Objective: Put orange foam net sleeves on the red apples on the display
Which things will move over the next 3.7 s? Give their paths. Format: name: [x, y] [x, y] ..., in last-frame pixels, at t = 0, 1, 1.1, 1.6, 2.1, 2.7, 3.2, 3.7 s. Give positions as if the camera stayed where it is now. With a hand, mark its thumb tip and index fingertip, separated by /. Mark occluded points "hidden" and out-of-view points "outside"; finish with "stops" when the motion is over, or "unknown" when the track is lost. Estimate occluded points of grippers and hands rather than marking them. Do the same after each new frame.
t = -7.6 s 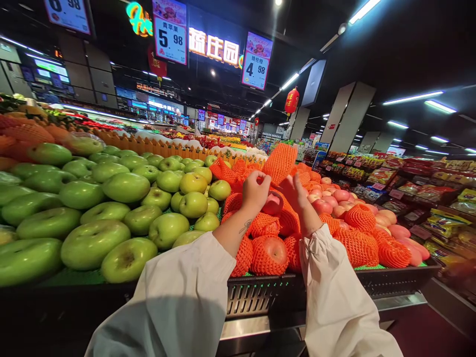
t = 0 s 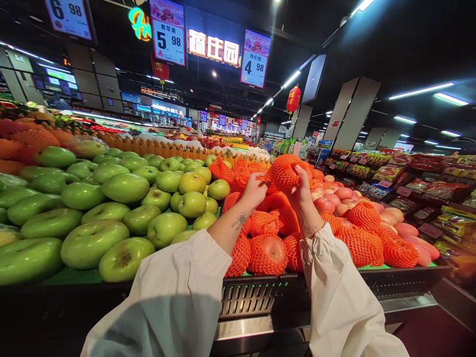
red apple: [286, 174] [262, 169] [262, 169] [263, 169] [272, 174] [274, 173] [269, 173] [289, 173]
orange foam net sleeve: [286, 173] [262, 169] [262, 169] [263, 168] [272, 173] [274, 173] [269, 173] [290, 172]
left hand: [269, 185]/[265, 176] [278, 182]/[262, 171] [278, 182]/[262, 170] [279, 175]/[267, 169] [287, 188]/[266, 168] [288, 189]/[264, 167] [277, 189]/[260, 164] [273, 195]/[265, 166]
right hand: [293, 166]/[286, 167] [278, 172]/[279, 174] [278, 172]/[278, 174] [279, 172]/[285, 174] [281, 167]/[278, 176] [280, 175]/[286, 178] [279, 172]/[278, 164] [277, 171]/[292, 167]

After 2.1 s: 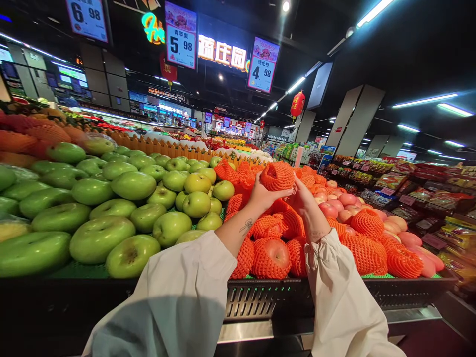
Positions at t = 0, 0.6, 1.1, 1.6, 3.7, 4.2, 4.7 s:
red apple: [277, 178] [279, 176] [274, 177] [294, 177] hidden hidden hidden
orange foam net sleeve: [277, 177] [279, 176] [274, 177] [294, 176] hidden hidden hidden
left hand: [292, 192]/[271, 172] [293, 193]/[269, 171] [282, 193]/[265, 167] [277, 198]/[270, 170] [279, 191]/[277, 181] stops
right hand: [287, 171]/[282, 180] [285, 179]/[291, 182] [285, 176]/[283, 168] [282, 175]/[297, 171] unknown

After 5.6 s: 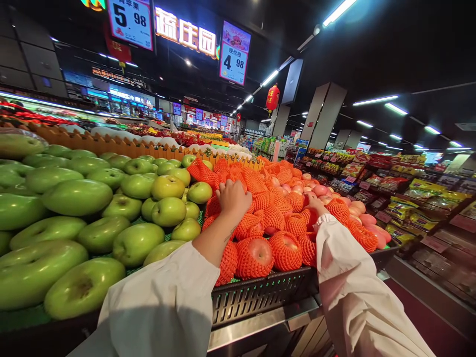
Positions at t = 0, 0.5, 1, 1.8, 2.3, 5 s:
red apple: hidden hidden hidden [317, 162] [268, 177] [257, 207]
orange foam net sleeve: [235, 179] [235, 179] [243, 182] [235, 167] [236, 170] [261, 189]
left hand: [246, 192]/[242, 189] [245, 187]/[242, 179] [244, 186]/[241, 176] [237, 175]/[223, 160] [235, 174]/[219, 168] [251, 178]/[249, 185]

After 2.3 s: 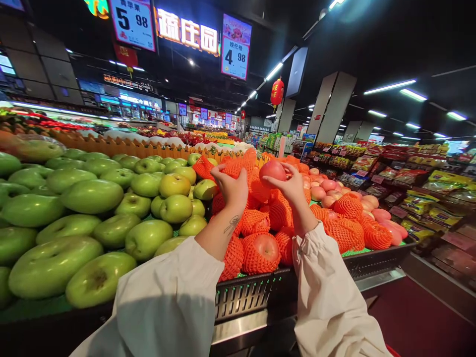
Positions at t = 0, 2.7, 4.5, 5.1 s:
red apple: [273, 173] [262, 203] stops
orange foam net sleeve: [239, 166] [265, 185] [264, 197] [262, 199]
left hand: [239, 170]/[223, 164] [255, 174]/[253, 181] [250, 192]/[253, 193] [248, 183]/[249, 184]
right hand: [262, 177]/[275, 165] [270, 177]/[274, 182] [265, 186]/[276, 187] [268, 203]/[263, 183]

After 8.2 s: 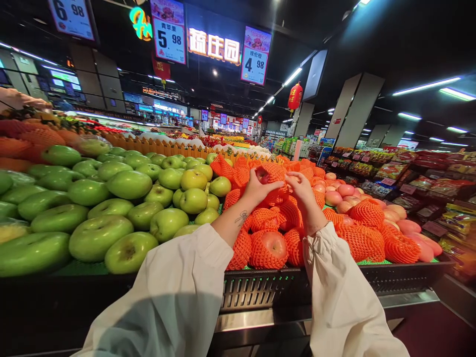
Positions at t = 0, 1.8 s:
red apple: [271, 179] [281, 172]
orange foam net sleeve: [271, 178] [281, 171]
left hand: [283, 182]/[265, 168] [268, 173]/[270, 166]
right hand: [281, 175]/[287, 174] [275, 177]/[286, 164]

